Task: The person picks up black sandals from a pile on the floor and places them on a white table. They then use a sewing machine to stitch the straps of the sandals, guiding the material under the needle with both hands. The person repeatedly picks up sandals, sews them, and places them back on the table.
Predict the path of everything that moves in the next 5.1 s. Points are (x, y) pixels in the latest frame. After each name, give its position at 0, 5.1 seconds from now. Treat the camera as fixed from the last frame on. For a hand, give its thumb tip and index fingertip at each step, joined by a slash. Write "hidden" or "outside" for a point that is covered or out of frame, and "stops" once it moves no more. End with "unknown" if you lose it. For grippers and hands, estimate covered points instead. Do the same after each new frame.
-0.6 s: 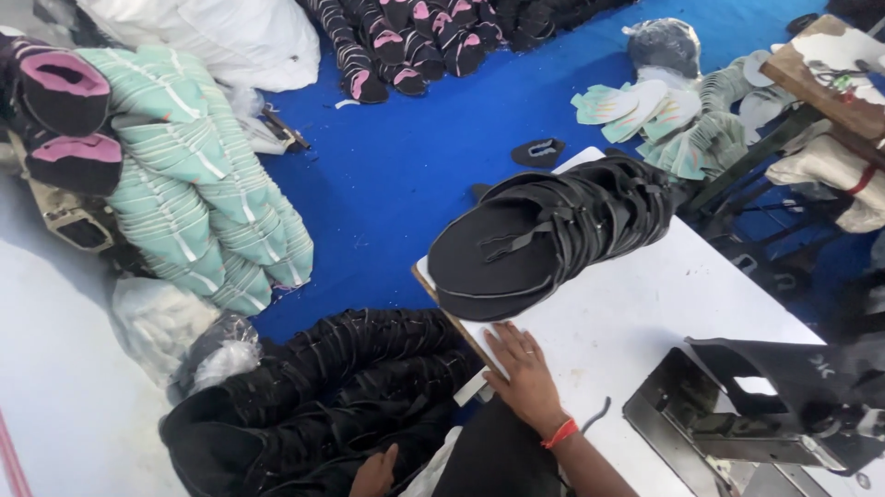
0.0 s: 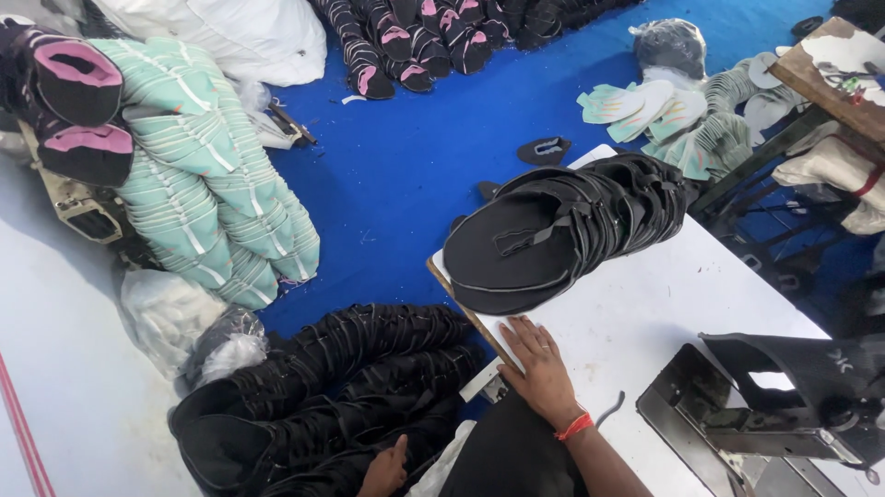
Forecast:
left hand: (406, 434)/(406, 463) (437, 441)/(427, 446)
right hand: (498, 366)/(501, 324) (527, 388)/(510, 337)

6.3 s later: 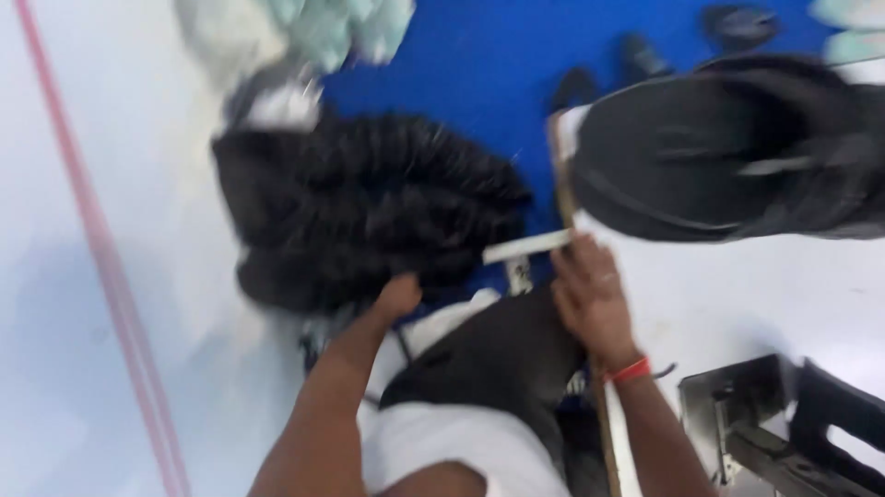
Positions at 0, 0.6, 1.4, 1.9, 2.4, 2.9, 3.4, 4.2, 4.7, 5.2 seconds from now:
short bundle of black shoe uppers: (329, 280) (329, 280) (322, 283) (310, 267) (371, 286) (577, 391) (729, 455) outside outside outside
left hand: (418, 288)/(416, 284) (376, 274)/(377, 275) (357, 283)/(351, 282) (360, 258)/(335, 275) (381, 302)/(369, 308) (418, 346)/(425, 329) (648, 448)/(634, 353) (684, 437)/(699, 417) outside/(861, 221) (872, 179)/(851, 180)
right hand: (557, 284)/(556, 252) (593, 301)/(591, 285) unknown

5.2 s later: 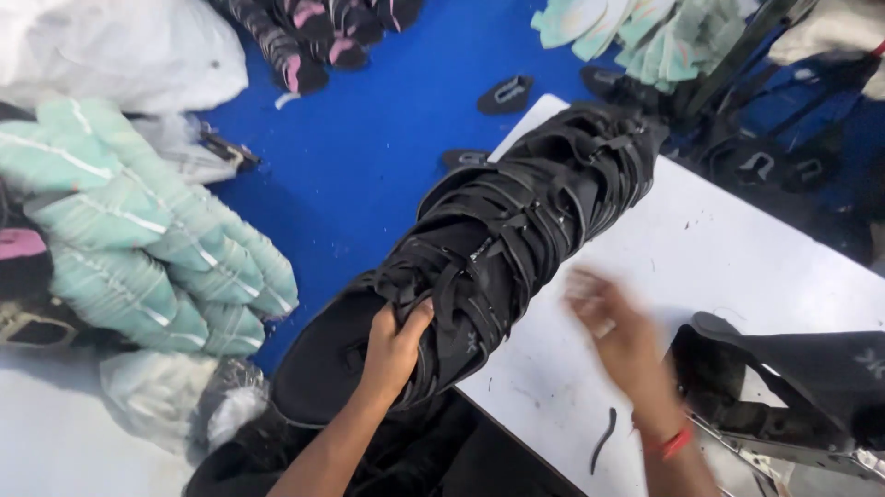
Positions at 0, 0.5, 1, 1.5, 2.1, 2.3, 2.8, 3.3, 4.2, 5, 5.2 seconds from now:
short bundle of black shoe uppers: (394, 329) (417, 322) (446, 344) (458, 329) (461, 326) (460, 332) (460, 337) (461, 332) (460, 337) (458, 341) (457, 324)
long stack of black shoe uppers: (553, 191) (553, 216) (533, 219) (536, 207) (534, 206) (533, 210) (533, 213) (533, 205) (556, 196) stops
left hand: (430, 306)/(443, 296) (494, 321)/(492, 310) (501, 329)/(494, 311) (511, 316)/(507, 302) (504, 306)/(495, 289) (507, 309)/(496, 297) (522, 322)/(504, 301) (521, 311)/(511, 287) (516, 298)/(507, 276) (527, 331)/(485, 286) (523, 310)/(489, 274)
right hand: (578, 307)/(580, 275) (543, 163)/(559, 141) (560, 135)/(581, 115) (568, 126)/(572, 126) (567, 135)/(583, 126) (573, 145)/(580, 133) (578, 155)/(561, 142) (554, 138)/(544, 128) (613, 461)/(620, 446) outside outside

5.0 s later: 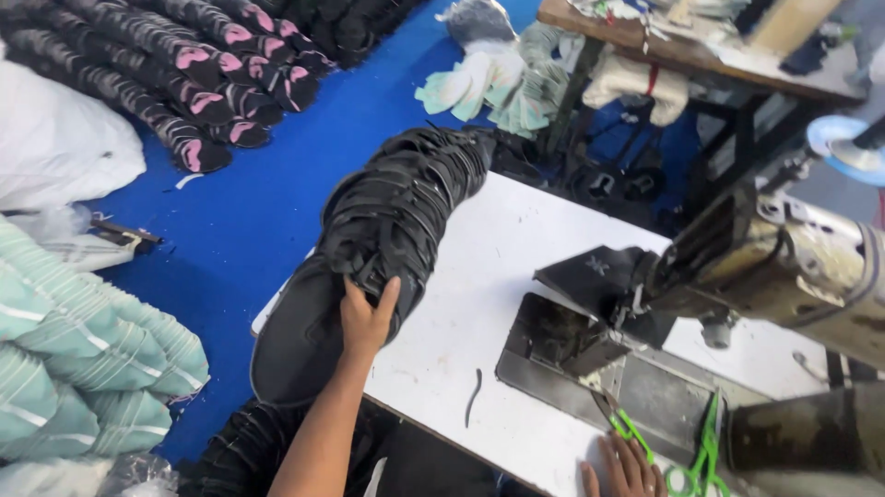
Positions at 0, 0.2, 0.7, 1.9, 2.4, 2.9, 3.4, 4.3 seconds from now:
short bundle of black shoe uppers: (339, 304) (339, 291) (345, 261) stops
black shoe upper with strap: hidden hidden hidden hidden hidden (314, 311) (311, 315) (507, 329)
small green thread snips: (625, 422) (625, 422) (625, 422) (590, 434) (613, 426) (642, 466) (610, 448) (598, 437)
left hand: (396, 282)/(360, 255) (393, 268)/(364, 247) (403, 311)/(383, 286) (465, 345)/(454, 322) (477, 338)/(466, 315) (315, 265)/(309, 238) (311, 255)/(295, 246) (514, 355)/(533, 329)
right hand: (582, 464)/(603, 440) (587, 467)/(605, 439) (580, 463)/(598, 433) (583, 436)/(600, 412) (617, 419)/(616, 407) (626, 439)/(626, 445) (589, 433)/(599, 442) (585, 419)/(594, 425)

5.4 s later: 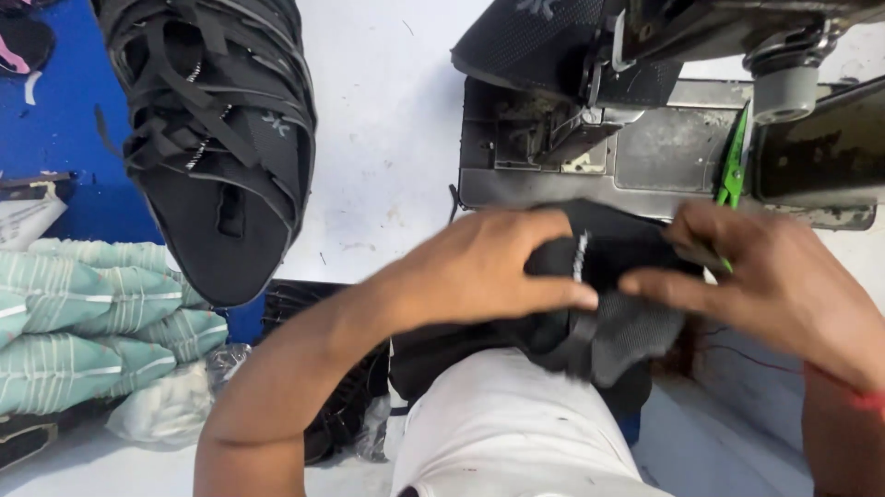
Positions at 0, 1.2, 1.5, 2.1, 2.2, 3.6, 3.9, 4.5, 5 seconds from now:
black shoe upper with strap: (602, 283) (597, 186) (596, 167) (584, 152) (584, 151) (591, 139) (608, 126) stops
small green thread snips: (705, 255) (703, 121) (708, 104) hidden hidden (718, 189) (732, 206) (630, 282) (618, 279)
left hand: (591, 300)/(561, 255) (587, 177)/(566, 166) (585, 158)/(566, 150) (582, 136)/(570, 112) (583, 136)/(563, 117) (571, 176)/(559, 107) (619, 162)/(598, 104) (587, 170)/(590, 91) (600, 155)/(588, 97)
right hand: (634, 308)/(668, 267) (629, 162)/(654, 130) (628, 139)/(651, 95) (674, 129)/(637, 114) (670, 130)/(639, 114) (658, 128)/(664, 132) (667, 152)/(692, 160) (592, 230)/(605, 210) (588, 226)/(600, 206)

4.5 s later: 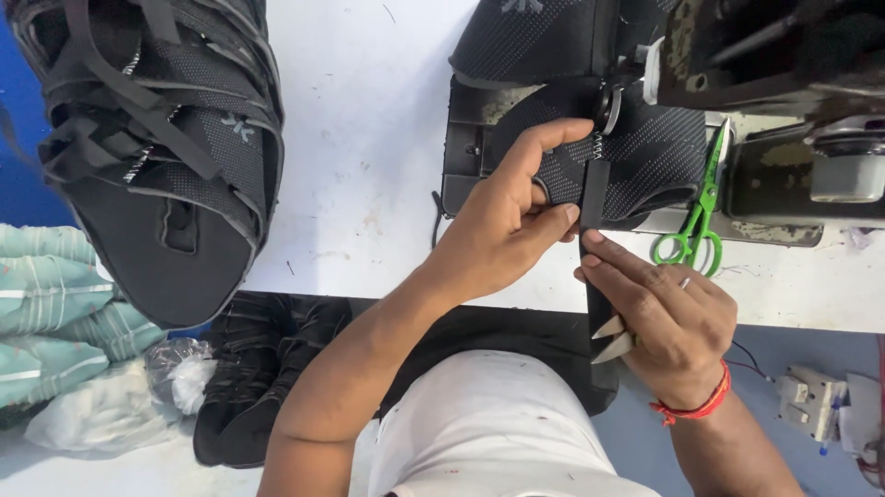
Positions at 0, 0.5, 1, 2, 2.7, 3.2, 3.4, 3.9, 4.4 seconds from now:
black shoe upper with strap: (602, 155) (600, 157) (580, 173) (586, 178) (571, 134) (534, 127) (537, 115) (546, 104) (545, 157)
small green thread snips: (618, 338) (606, 335) (695, 235) (688, 165) (657, 194) (634, 215) (631, 203) (646, 200) (640, 219)
left hand: (575, 210)/(582, 122) (592, 198)/(581, 129) (579, 212)/(562, 139) (587, 166)/(569, 95) (571, 116)/(562, 114) (550, 144)/(555, 125) (549, 130)/(553, 110) (555, 119)/(562, 106) (465, 209)/(430, 174)
right hand: (577, 275)/(594, 258) (574, 272)/(589, 254) (630, 191)/(649, 162) (650, 140)/(657, 125) (725, 114)/(725, 89) (624, 183)/(606, 132) (619, 176)/(609, 121) (624, 172)/(622, 116) (614, 200)/(614, 149)

